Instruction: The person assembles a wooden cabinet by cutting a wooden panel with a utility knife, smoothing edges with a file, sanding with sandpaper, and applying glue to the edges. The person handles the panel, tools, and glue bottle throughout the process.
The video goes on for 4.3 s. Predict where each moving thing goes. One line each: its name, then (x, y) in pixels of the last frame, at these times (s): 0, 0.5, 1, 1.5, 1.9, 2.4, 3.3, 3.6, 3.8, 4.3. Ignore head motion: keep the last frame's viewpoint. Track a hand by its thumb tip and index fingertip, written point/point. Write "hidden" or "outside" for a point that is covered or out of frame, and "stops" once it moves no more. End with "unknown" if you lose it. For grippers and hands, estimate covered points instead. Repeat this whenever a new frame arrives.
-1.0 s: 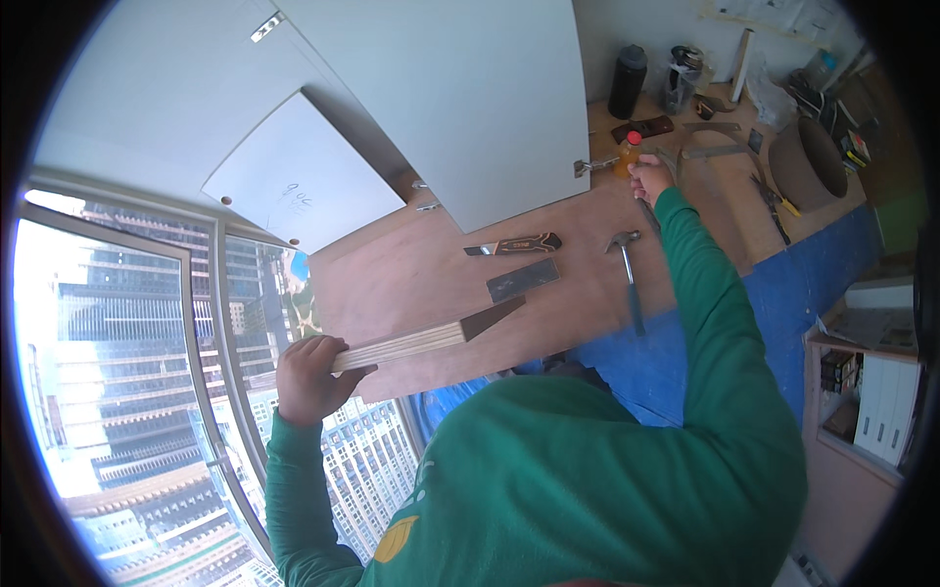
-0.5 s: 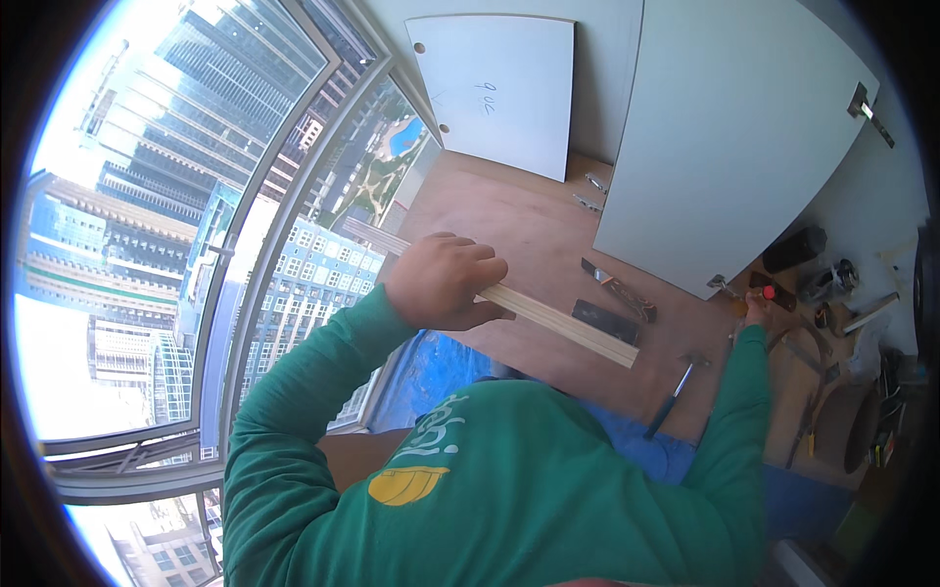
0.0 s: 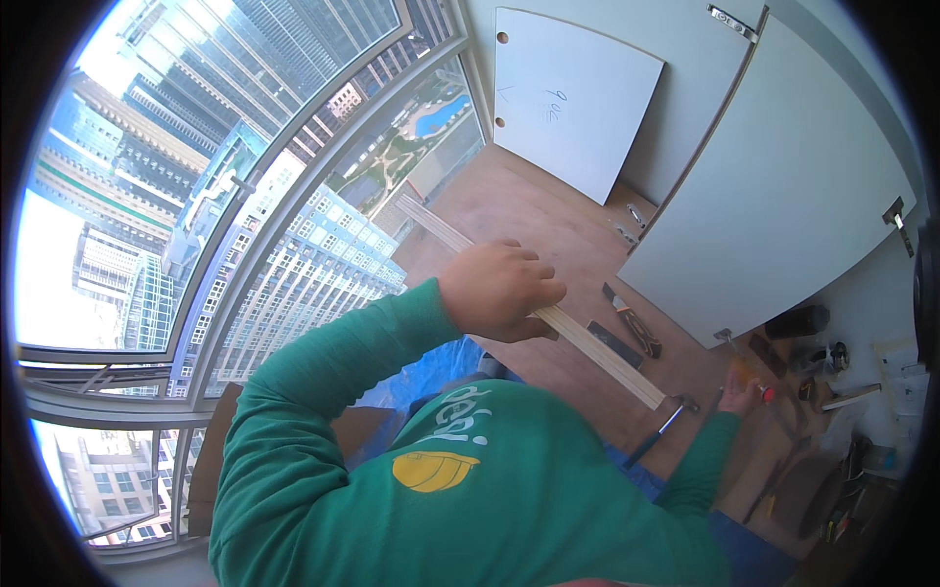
plywood panel with white face: (532, 304) (526, 266) (502, 240) (509, 252) (520, 266) (542, 263) (537, 268) (534, 266) stops
orange glue bottle with red cap: (746, 377) (775, 381) (751, 489) (710, 561) (738, 548) (727, 384) (735, 382) (715, 350) (700, 343) (697, 354)
left hand: (546, 328)/(538, 296) (569, 304)/(612, 291) (481, 232)/(529, 222) (492, 262)/(544, 248) (517, 283)/(575, 278) (508, 244)/(567, 251) (504, 251)/(562, 259) (503, 251)/(560, 261) stops
right hand: (757, 377)/(759, 382) (783, 424)/(800, 393) (780, 519)/(789, 503) outside/(744, 570) (756, 583)/(781, 544) (773, 440)/(790, 431) (765, 408)/(780, 427) (743, 385)/(773, 411) (727, 378)/(768, 404) (721, 386)/(761, 411)

